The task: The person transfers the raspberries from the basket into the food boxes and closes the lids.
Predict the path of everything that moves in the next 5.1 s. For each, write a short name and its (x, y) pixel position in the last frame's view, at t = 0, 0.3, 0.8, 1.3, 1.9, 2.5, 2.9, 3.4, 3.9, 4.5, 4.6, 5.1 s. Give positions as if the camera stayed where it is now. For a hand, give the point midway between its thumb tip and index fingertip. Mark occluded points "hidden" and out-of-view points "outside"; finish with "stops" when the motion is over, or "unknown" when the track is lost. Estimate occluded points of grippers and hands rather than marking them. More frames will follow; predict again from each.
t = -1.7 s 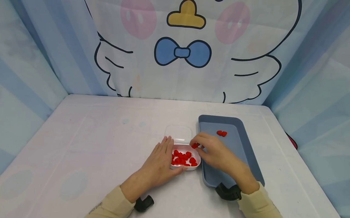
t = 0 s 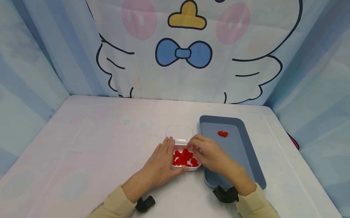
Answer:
red raspberry: (225, 134) (225, 134) (225, 134) (225, 134) (225, 134) (225, 134) (225, 134) (225, 134) (225, 132) (220, 132) (218, 132) (212, 135)
right hand: (190, 150) (199, 143) (212, 135) (219, 132) (222, 132) (224, 134) (224, 134) (225, 134) (224, 132) (218, 133) (216, 133) (210, 137)

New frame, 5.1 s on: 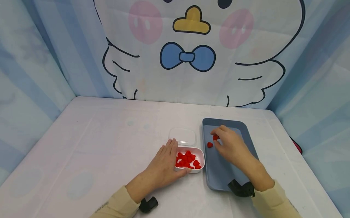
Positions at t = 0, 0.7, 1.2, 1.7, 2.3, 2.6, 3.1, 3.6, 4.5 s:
red raspberry: (215, 137) (202, 147) (194, 155) (191, 160) (191, 160) (191, 160) hidden hidden hidden
right hand: (213, 139) (200, 150) (192, 157) (191, 162) (192, 154) (196, 150) (208, 141) (216, 136) (219, 133)

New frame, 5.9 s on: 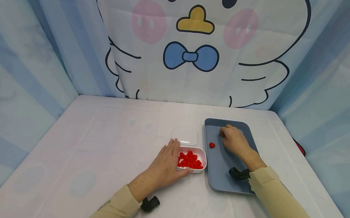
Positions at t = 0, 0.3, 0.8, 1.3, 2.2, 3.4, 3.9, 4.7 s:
red raspberry: (224, 136) (223, 136) (220, 135) (216, 135) (203, 141) (190, 155) (190, 154) hidden
right hand: (222, 136) (222, 136) (219, 136) (213, 138) (200, 145) (188, 155) (191, 153) (209, 139)

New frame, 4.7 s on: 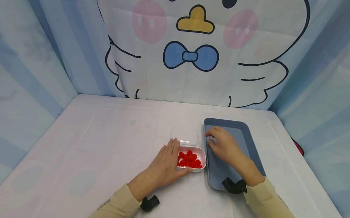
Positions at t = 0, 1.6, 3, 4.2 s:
red raspberry: hidden (211, 143) (212, 143) (194, 156)
right hand: (208, 139) (210, 144) (210, 144) (195, 155)

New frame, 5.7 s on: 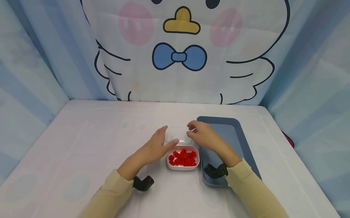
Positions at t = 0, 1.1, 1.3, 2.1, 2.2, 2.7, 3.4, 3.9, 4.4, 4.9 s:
clear plastic lid: (178, 135) (176, 135) (176, 135) (176, 130) (176, 128) (178, 126) (180, 127) (181, 130) (182, 137) (183, 148)
left hand: (174, 133) (173, 126) (172, 126) (166, 123) (166, 123) (168, 123) (170, 123) (173, 127) (172, 138) (173, 148)
right hand: (188, 130) (183, 133) (183, 133) (187, 124) (187, 123) (192, 120) (192, 122) (194, 126) (196, 136) (196, 150)

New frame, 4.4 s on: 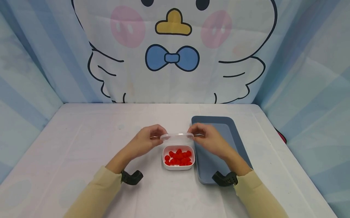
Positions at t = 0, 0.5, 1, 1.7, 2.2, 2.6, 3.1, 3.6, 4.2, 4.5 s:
clear plastic lid: (177, 137) (177, 147) (179, 154) (178, 156) stops
left hand: (167, 138) (168, 148) (174, 159) (175, 162) (176, 158) (175, 158) (177, 159) (178, 159) (174, 158) (173, 158)
right hand: (190, 135) (191, 149) (193, 155) (189, 158) (184, 158) (183, 158) (185, 159) (182, 159) stops

